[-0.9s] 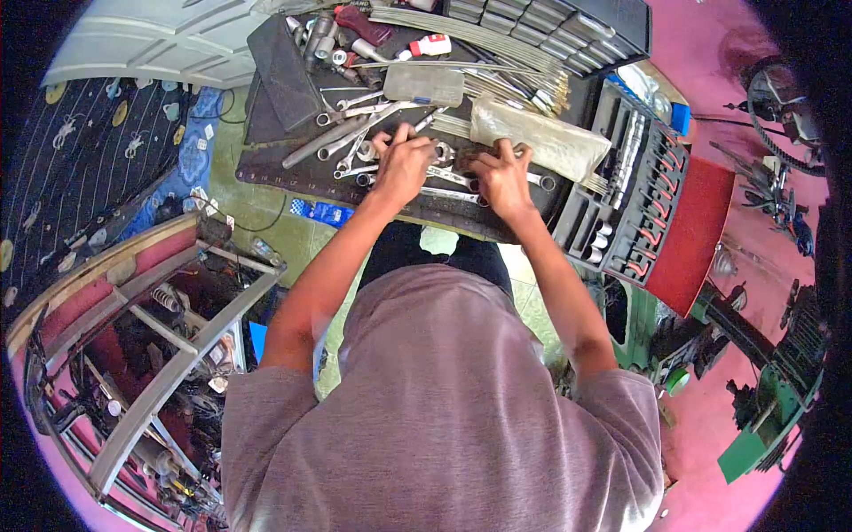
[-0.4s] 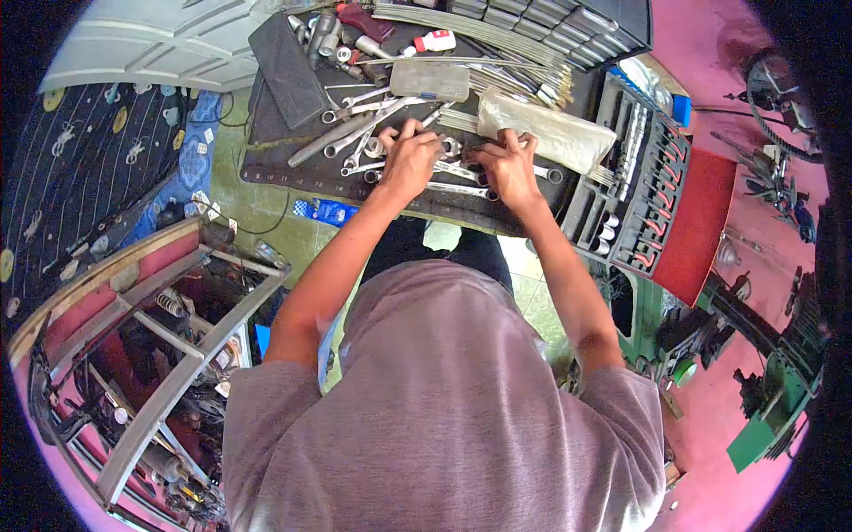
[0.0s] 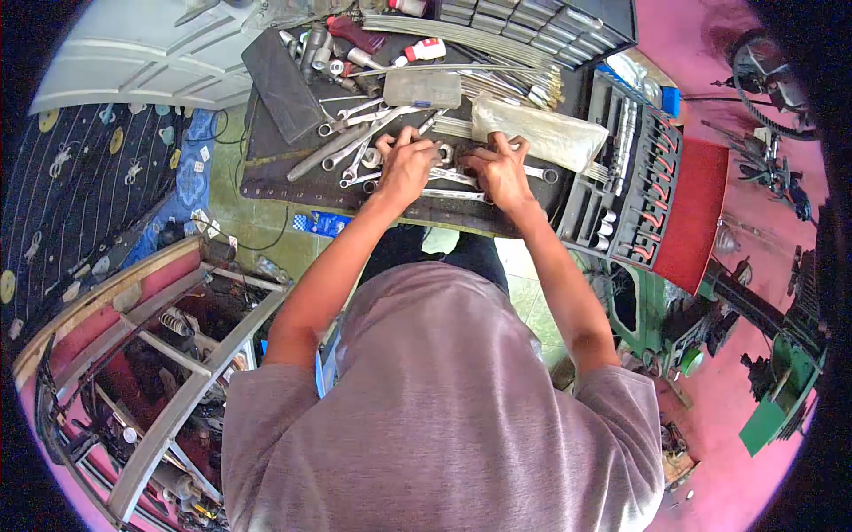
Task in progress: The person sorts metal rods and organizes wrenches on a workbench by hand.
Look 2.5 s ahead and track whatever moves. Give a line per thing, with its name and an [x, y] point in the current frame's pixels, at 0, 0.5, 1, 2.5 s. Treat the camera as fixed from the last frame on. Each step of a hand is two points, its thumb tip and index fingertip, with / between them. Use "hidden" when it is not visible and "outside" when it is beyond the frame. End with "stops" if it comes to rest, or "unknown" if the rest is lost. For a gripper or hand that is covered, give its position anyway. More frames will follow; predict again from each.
right hand: [480, 171]/[464, 161] [485, 176]/[473, 162] [509, 180]/[497, 165] [505, 183]/[495, 168]

